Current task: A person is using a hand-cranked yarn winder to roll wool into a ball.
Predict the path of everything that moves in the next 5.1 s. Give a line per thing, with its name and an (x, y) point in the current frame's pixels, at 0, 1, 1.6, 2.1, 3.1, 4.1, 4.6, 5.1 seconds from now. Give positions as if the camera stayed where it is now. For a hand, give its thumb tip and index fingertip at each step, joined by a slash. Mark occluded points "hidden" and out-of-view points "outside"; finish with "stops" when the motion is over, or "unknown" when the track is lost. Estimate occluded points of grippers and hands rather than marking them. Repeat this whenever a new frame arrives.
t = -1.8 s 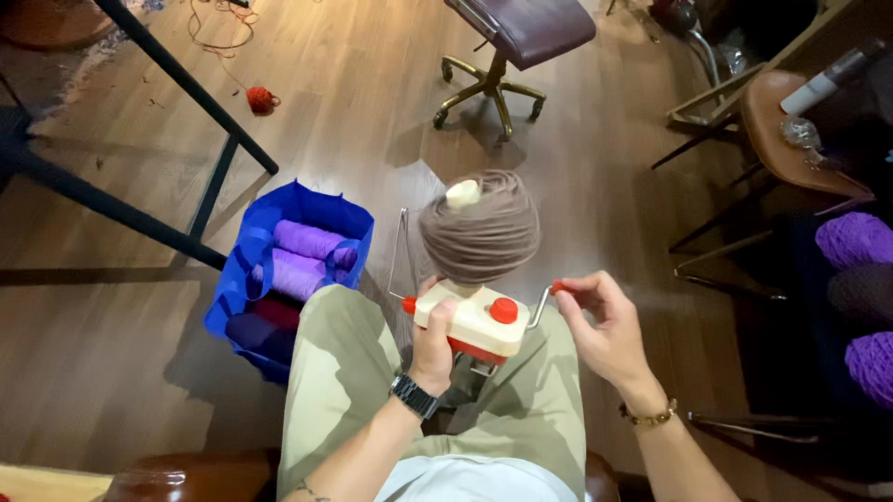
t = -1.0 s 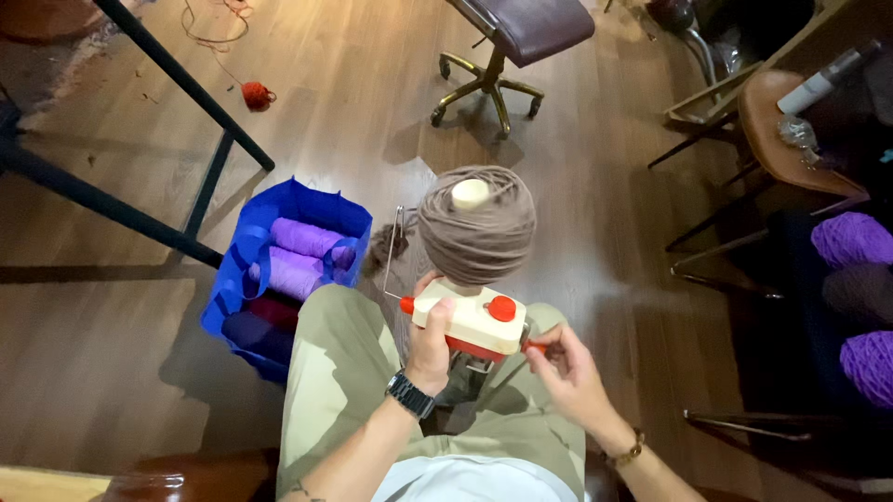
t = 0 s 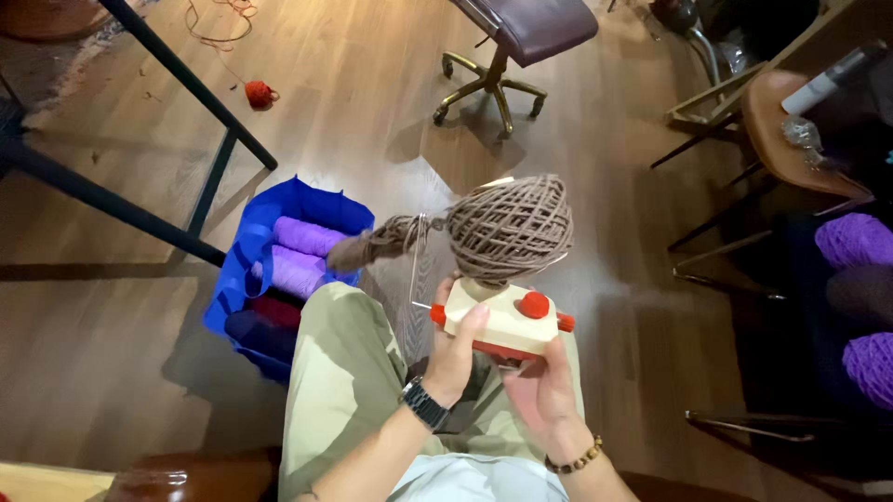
cream and red yarn winder with brown yarn ball: (498, 301) (542, 294) (552, 295) (559, 302) (609, 272) (638, 264) (520, 285) (494, 285)
loose tangle of brown yarn: (377, 244) (418, 253) (427, 251) (429, 257) (419, 278) (429, 289) (414, 306) (414, 306)
left hand: (481, 308)/(463, 274) (410, 265)/(409, 248) (410, 265)/(436, 244) (422, 278)/(448, 220) (425, 253)/(411, 209) (394, 309)/(398, 286) (526, 315)/(499, 269) (493, 306)/(480, 268)
right hand: (545, 326)/(521, 292) (592, 317)/(557, 291) (604, 319)/(572, 294) (609, 327)/(576, 297) (660, 301)/(626, 269) (710, 294)/(667, 255) (570, 309)/(535, 279) (571, 305)/(559, 309)

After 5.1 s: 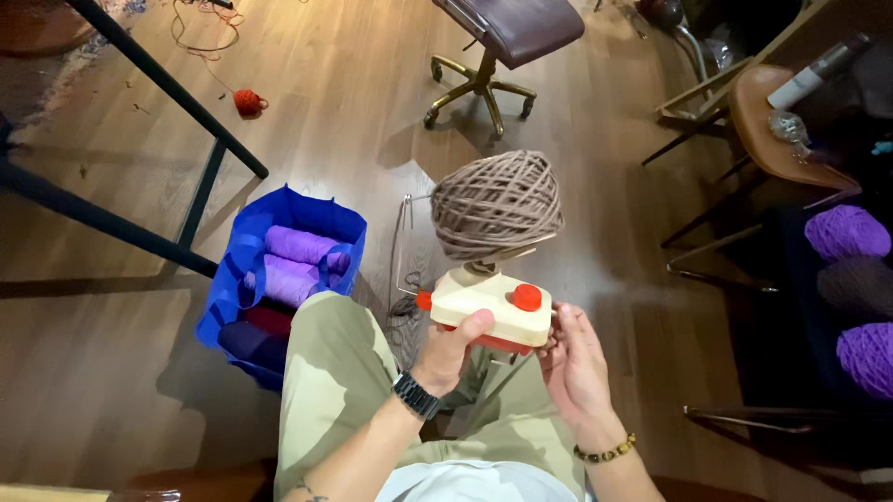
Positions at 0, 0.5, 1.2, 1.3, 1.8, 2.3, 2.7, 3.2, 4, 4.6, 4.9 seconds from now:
cream and red yarn winder with brown yarn ball: (488, 291) (488, 305) (480, 304) (477, 301) (477, 299) (482, 309) (484, 308) (529, 304) (578, 293) (567, 299) (591, 288)
loose tangle of brown yarn: (405, 321) (405, 321) (405, 321) (405, 321) (405, 321) (405, 321) (405, 321) (405, 321) (369, 263) (434, 281) (419, 295)
left hand: (487, 314)/(474, 275) (488, 326)/(480, 296) (492, 323)/(465, 287) (484, 318)/(464, 290) (493, 321)/(459, 279) (497, 331)/(459, 284) (498, 330)/(465, 282) (483, 325)/(477, 307) (357, 258)/(355, 261) (467, 256)/(470, 246) (436, 272)/(437, 260)
right hand: (566, 309)/(554, 314) (578, 309)/(581, 304) (559, 298)/(558, 289) (569, 283)/(566, 270) (556, 361)/(555, 353) (563, 297)/(556, 296) (586, 283)/(579, 272) (552, 339)/(559, 287) (596, 325)/(613, 286) (588, 335)/(606, 291) (612, 327)/(636, 281)

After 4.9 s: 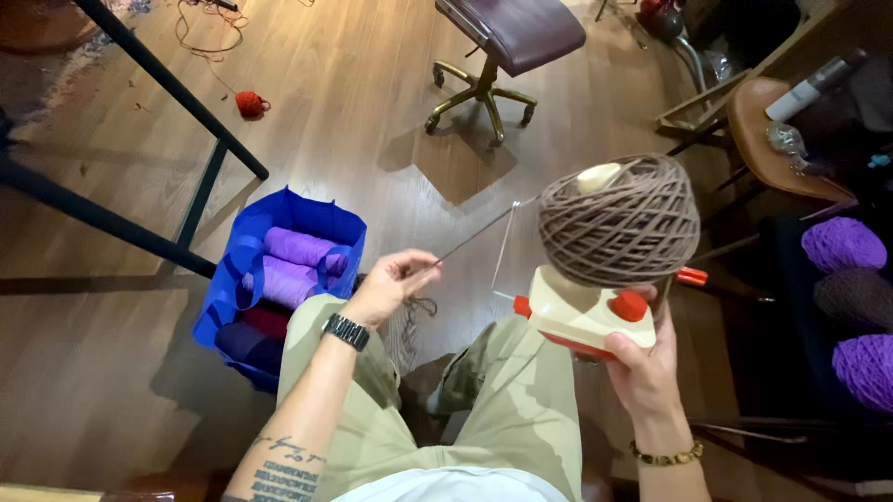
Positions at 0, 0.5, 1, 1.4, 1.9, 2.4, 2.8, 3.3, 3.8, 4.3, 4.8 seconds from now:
cream and red yarn winder with brown yarn ball: (592, 297) (602, 287) (647, 281) (697, 267) (734, 251) (549, 293) (500, 300) (485, 290) (488, 303) (474, 288) (485, 300)
loose tangle of brown yarn: (420, 301) (440, 302) (465, 305) (466, 305) (464, 288) (399, 316) stops
left hand: (436, 278)/(438, 265) (423, 315)/(425, 287) (471, 322)/(474, 327) (459, 313)/(430, 323) (462, 274)/(485, 274) (563, 348)/(542, 287) (509, 315)/(494, 290) (488, 314)/(470, 277) (492, 327)/(479, 292) (478, 308)/(467, 278) (497, 311)/(478, 290)
right hand: (612, 336)/(636, 291) (626, 326)/(654, 282) (677, 333)/(708, 255) (735, 320)/(770, 244) (777, 306)/(800, 240) (568, 328)/(594, 284) (632, 282)/(610, 266) (566, 344)/(562, 342) (579, 283)/(575, 281) (541, 362)/(538, 361) (569, 288)/(565, 278)

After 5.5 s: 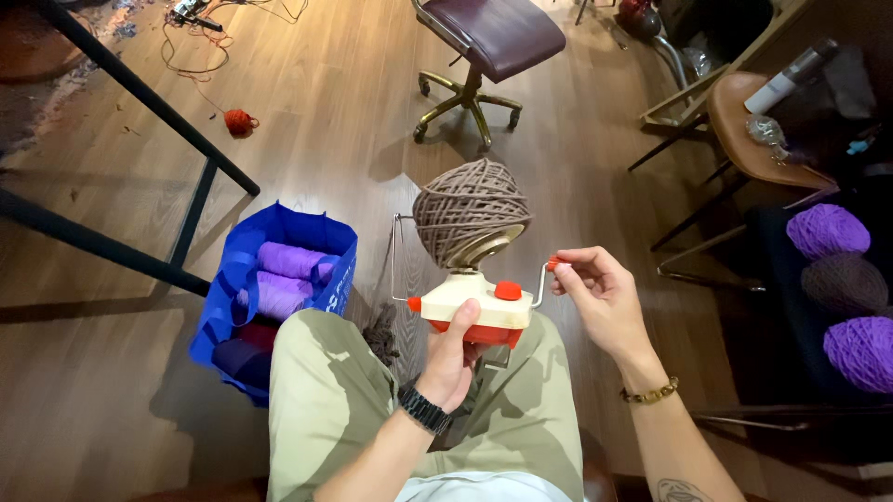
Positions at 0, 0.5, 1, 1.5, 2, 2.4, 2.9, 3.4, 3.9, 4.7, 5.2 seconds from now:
cream and red yarn winder with brown yarn ball: (473, 289) (475, 296) (468, 294) (471, 296) (475, 302) (467, 290) (478, 297) (475, 295) (476, 297) (482, 306) (476, 302)
left hand: (477, 295)/(466, 289) (486, 298)/(474, 290) (471, 310)/(463, 286) (477, 316)/(467, 292) (478, 319)/(471, 290) (480, 297)/(455, 279) (496, 309)/(471, 284) (492, 306)/(464, 283) (483, 317)/(470, 287) stops
right hand: (560, 269)/(557, 252) (564, 281)/(563, 263) (538, 369)/(540, 368) (540, 327)/(540, 323) (561, 282)/(561, 271) (546, 355)/(548, 336) (546, 321)/(547, 310) (561, 303)/(566, 284) (539, 343)/(543, 340) (573, 313)/(577, 306) (535, 366)/(547, 365)

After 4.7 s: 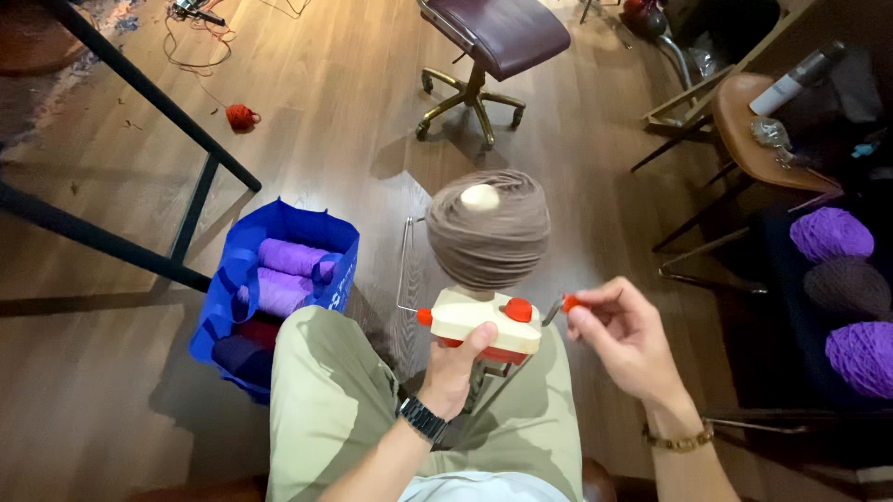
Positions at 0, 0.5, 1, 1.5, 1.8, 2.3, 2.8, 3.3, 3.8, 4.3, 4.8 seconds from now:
cream and red yarn winder with brown yarn ball: (484, 307) (478, 302) (487, 310) (472, 297) (472, 301) (476, 307) (472, 301) (470, 296) (478, 303) (485, 312) (491, 309)
left hand: (490, 327)/(478, 296) (485, 324)/(473, 292) (496, 331)/(487, 301) (479, 315)/(466, 286) (477, 317)/(467, 288) (482, 327)/(473, 297) (478, 321)/(465, 294) (475, 314)/(461, 283) (482, 323)/(471, 294) (492, 332)/(483, 302) (499, 325)/(494, 299)
right hand: (575, 315)/(579, 307) (537, 367)/(549, 366) (558, 303)/(562, 299) (550, 361)/(557, 358) (537, 341)/(542, 340) (561, 283)/(564, 280) (561, 337)/(564, 330) (546, 368)/(551, 363) (542, 339)/(542, 337) (558, 293)/(556, 284) (545, 347)/(572, 259)

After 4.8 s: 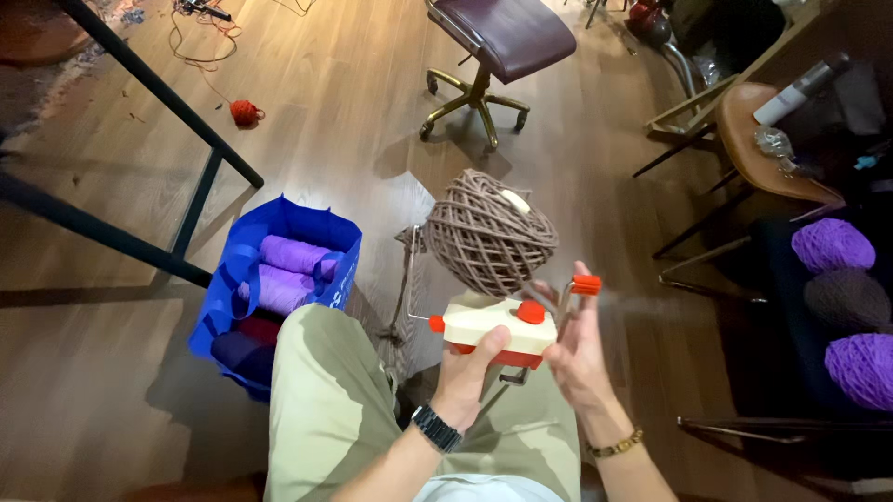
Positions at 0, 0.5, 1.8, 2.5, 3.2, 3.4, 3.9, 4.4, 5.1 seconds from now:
cream and red yarn winder with brown yarn ball: (495, 312) (538, 309) (577, 311) (596, 303) (511, 288) (482, 285) (435, 287) (447, 333) (445, 355)
loose tangle of brown yarn: (402, 286) (402, 286) (465, 265) (407, 312) (374, 282) hidden hidden hidden hidden
left hand: (503, 329)/(498, 302) (427, 262)/(410, 231) (475, 230)/(480, 224) (403, 285)/(404, 290) (329, 230)/(330, 214) (380, 294)/(377, 298) (416, 311)/(407, 274) (422, 365)/(417, 312) (414, 403)/(417, 333)
right hand: (550, 352)/(577, 264) (561, 343)/(590, 265) (600, 342)/(623, 266) (630, 340)/(641, 273) (531, 322)/(560, 251) (499, 311)/(524, 244) (448, 318)/(463, 265) (503, 322)/(502, 306) (501, 348)/(499, 330)

